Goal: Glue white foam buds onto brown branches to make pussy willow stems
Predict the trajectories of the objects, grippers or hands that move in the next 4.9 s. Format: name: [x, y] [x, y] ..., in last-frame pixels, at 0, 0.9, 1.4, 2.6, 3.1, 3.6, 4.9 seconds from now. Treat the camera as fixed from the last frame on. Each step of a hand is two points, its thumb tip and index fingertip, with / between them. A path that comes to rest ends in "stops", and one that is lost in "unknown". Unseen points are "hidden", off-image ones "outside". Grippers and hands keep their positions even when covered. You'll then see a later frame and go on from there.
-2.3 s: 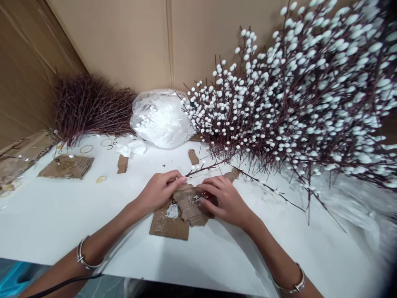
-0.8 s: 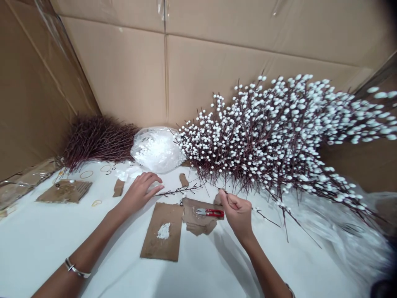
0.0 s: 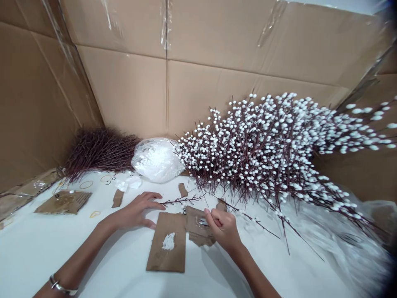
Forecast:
red-handled snips: [205, 222] [205, 222] [205, 222] [219, 225] [216, 224] [204, 229] [197, 232]
brown branch with a few white buds: [181, 200] [181, 200] [181, 200] [181, 200] [181, 204] [176, 195] [192, 204]
left hand: [156, 226]/[164, 210] [130, 187]/[123, 181] [126, 181]/[123, 181] [157, 202]/[161, 194] [158, 196]/[163, 190] [160, 199]/[161, 199] [176, 220]/[176, 219]
right hand: [208, 211]/[222, 228] [205, 215]/[216, 232] [203, 218]/[214, 235] [226, 231]/[222, 226] [220, 225]/[216, 230] [203, 224]/[198, 229] [192, 238]/[193, 238]

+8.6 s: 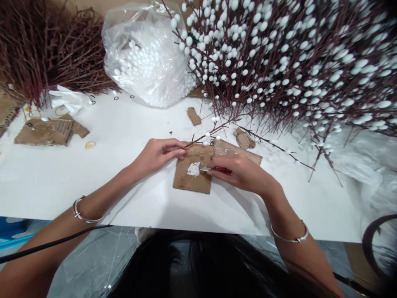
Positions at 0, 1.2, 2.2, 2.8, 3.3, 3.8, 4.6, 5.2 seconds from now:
red-handled snips: [215, 170] [214, 172] [230, 153] [249, 170] stops
brown branch with a few white buds: [208, 135] [208, 135] [217, 138] [212, 151] [208, 151] stops
tiny brown bud cap: [171, 132] [171, 132] [171, 132] [171, 132] [171, 132] [171, 132] [170, 131] [187, 144]
white foam bud: hidden hidden hidden hidden [252, 129] [235, 133] [230, 136] [199, 154]
left hand: [185, 152]/[187, 150] [186, 152]/[188, 150] [195, 158]/[197, 155] [189, 155]/[191, 151] [181, 143]/[183, 130] [164, 127]/[162, 119] [170, 132]/[171, 133] [188, 149]/[187, 143]
right hand: [210, 172]/[208, 174] [209, 175]/[205, 177] [223, 154]/[223, 149] [260, 134]/[263, 147] [255, 126]/[250, 130] [243, 132]/[232, 136] [238, 138]/[229, 139] [201, 157]/[198, 156]

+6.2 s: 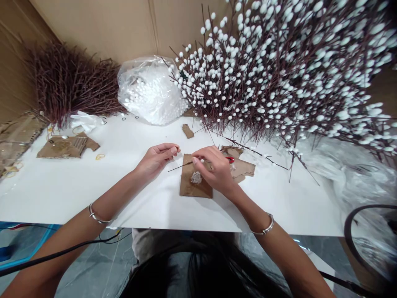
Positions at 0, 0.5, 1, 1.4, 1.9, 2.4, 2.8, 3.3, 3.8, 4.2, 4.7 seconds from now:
white foam bud: [193, 157] [213, 143] hidden hidden hidden hidden hidden hidden hidden hidden hidden
left hand: [178, 149]/[177, 148] [177, 147]/[175, 146] [176, 146]/[173, 145] [175, 144]/[173, 144] [174, 145]/[171, 145] [172, 147]/[168, 146] [174, 148]/[169, 147] [173, 149]/[169, 148] [174, 149]/[170, 148] [174, 146]/[171, 146] [172, 144]/[170, 140]
right hand: [196, 159]/[192, 160] [217, 144]/[212, 144] [245, 149]/[242, 148] [254, 145]/[246, 146] [330, 132]/[323, 129] outside/[396, 121] [374, 112]/[383, 105] [383, 103]/[376, 104] outside outside unknown

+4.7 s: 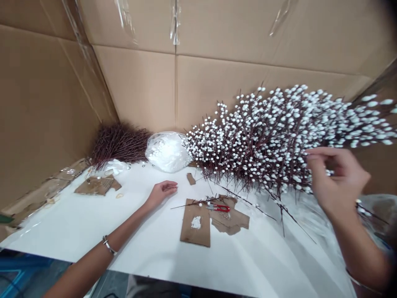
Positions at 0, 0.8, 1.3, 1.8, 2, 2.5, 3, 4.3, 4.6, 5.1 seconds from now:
left hand: [178, 190]/[176, 186] [177, 190]/[174, 187] [176, 188]/[174, 186] [176, 189]/[174, 188] [177, 190]/[175, 188] [175, 186]/[173, 185] [175, 186]/[174, 186] [199, 141]/[197, 139] stops

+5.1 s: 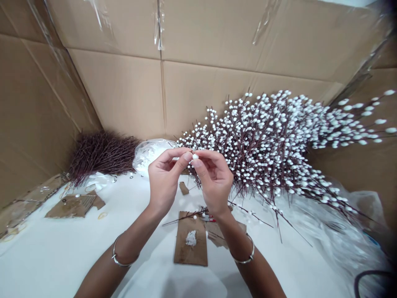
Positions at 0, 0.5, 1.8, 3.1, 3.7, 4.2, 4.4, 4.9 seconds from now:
tiny brown bud cap: [192, 153] hidden hidden [188, 174] [189, 173] [191, 174] stops
white foam bud: [195, 156] [168, 156] hidden hidden hidden hidden hidden hidden
left hand: [191, 154]/[189, 152] [178, 184]/[176, 185] [162, 201]/[162, 198] [187, 174]/[186, 174] [189, 176]/[188, 173] [189, 177]/[192, 173] [189, 176]/[194, 173] [194, 180]/[197, 172]
right hand: [196, 161]/[196, 155] [173, 157]/[168, 154] [128, 171]/[124, 174] [192, 179]/[192, 175] [192, 179]/[191, 176] [194, 176]/[193, 176] [195, 176]/[195, 175] [198, 174]/[196, 173]

